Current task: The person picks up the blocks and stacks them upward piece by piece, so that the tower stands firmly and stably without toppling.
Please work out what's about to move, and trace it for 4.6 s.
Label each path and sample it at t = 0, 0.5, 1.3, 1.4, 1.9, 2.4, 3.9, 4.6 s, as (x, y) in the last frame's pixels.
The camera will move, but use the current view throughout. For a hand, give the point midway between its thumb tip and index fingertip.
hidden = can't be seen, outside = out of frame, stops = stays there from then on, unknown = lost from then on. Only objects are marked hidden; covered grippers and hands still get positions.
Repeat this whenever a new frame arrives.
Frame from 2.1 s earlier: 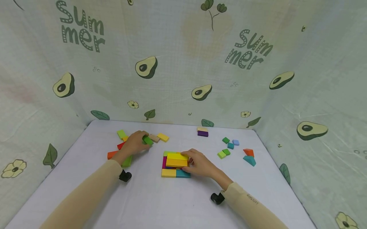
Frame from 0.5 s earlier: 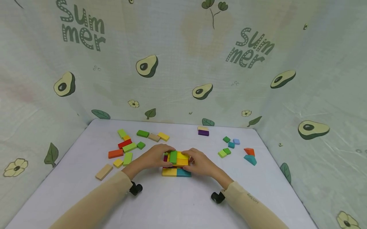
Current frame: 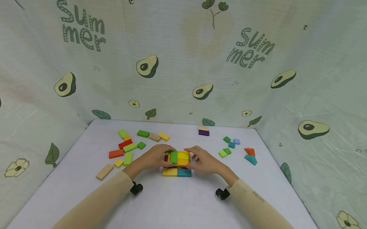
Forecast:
purple rectangular block: (204, 133) (202, 133) (203, 138) (203, 139) (202, 146) (198, 149) (182, 157) (182, 157)
right hand: (186, 159) (203, 139) (203, 139) (203, 140) (201, 148) (197, 151) (182, 160) (182, 160)

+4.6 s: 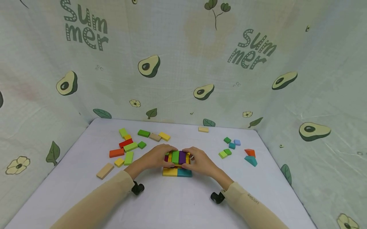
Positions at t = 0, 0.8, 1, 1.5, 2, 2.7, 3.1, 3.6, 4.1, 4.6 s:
tan wooden block: (155, 137) (155, 137) (156, 137) (157, 138) (157, 142) (174, 150) (177, 151) (178, 151) stops
left hand: (176, 160) (173, 150) (166, 139) (155, 139) (155, 144) (172, 151) (175, 153) (177, 153) (178, 154) (178, 157)

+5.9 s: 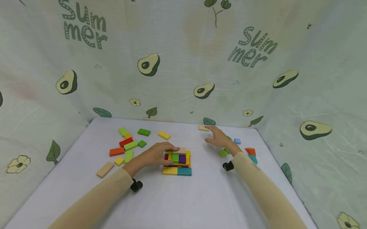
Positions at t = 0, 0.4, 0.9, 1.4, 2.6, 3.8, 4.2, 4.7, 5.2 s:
pale striped wooden block: (204, 128) (202, 128) (203, 135) (202, 144) (182, 157) stops
right hand: (206, 134) (204, 134) (204, 137) (204, 145) (183, 161) (183, 156) stops

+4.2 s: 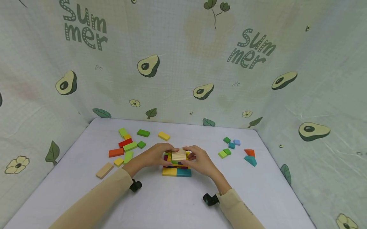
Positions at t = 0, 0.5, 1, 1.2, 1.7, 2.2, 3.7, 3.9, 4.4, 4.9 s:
yellow rectangular block: (164, 136) (164, 136) (164, 136) (164, 136) (164, 136) (164, 136) (165, 137) (167, 139) (171, 141) (178, 148)
left hand: (175, 160) (175, 160) (176, 160) (176, 160) (176, 160) (176, 160) (163, 139) (166, 140) (170, 144) (177, 150)

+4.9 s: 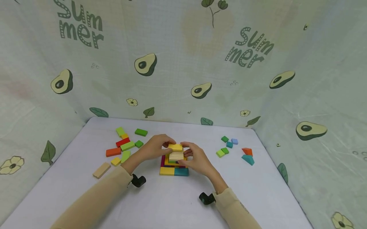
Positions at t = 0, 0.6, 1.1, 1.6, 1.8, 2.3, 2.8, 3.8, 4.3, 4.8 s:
green rectangular block: (141, 132) (141, 132) (141, 132) (141, 132) (141, 132) (143, 136) (143, 136) (171, 150) (176, 155) (177, 154)
left hand: (174, 149) (176, 151) (175, 151) (153, 132) (146, 132) (142, 136) (142, 136) (170, 152) (175, 158) (175, 153)

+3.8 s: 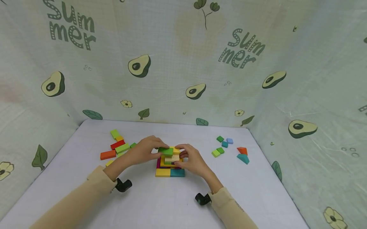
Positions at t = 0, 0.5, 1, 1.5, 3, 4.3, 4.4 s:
green rectangular block: (166, 151) (171, 156) stops
left hand: (166, 154) (170, 159) (170, 154) (170, 157) (171, 156) (126, 147) (123, 148)

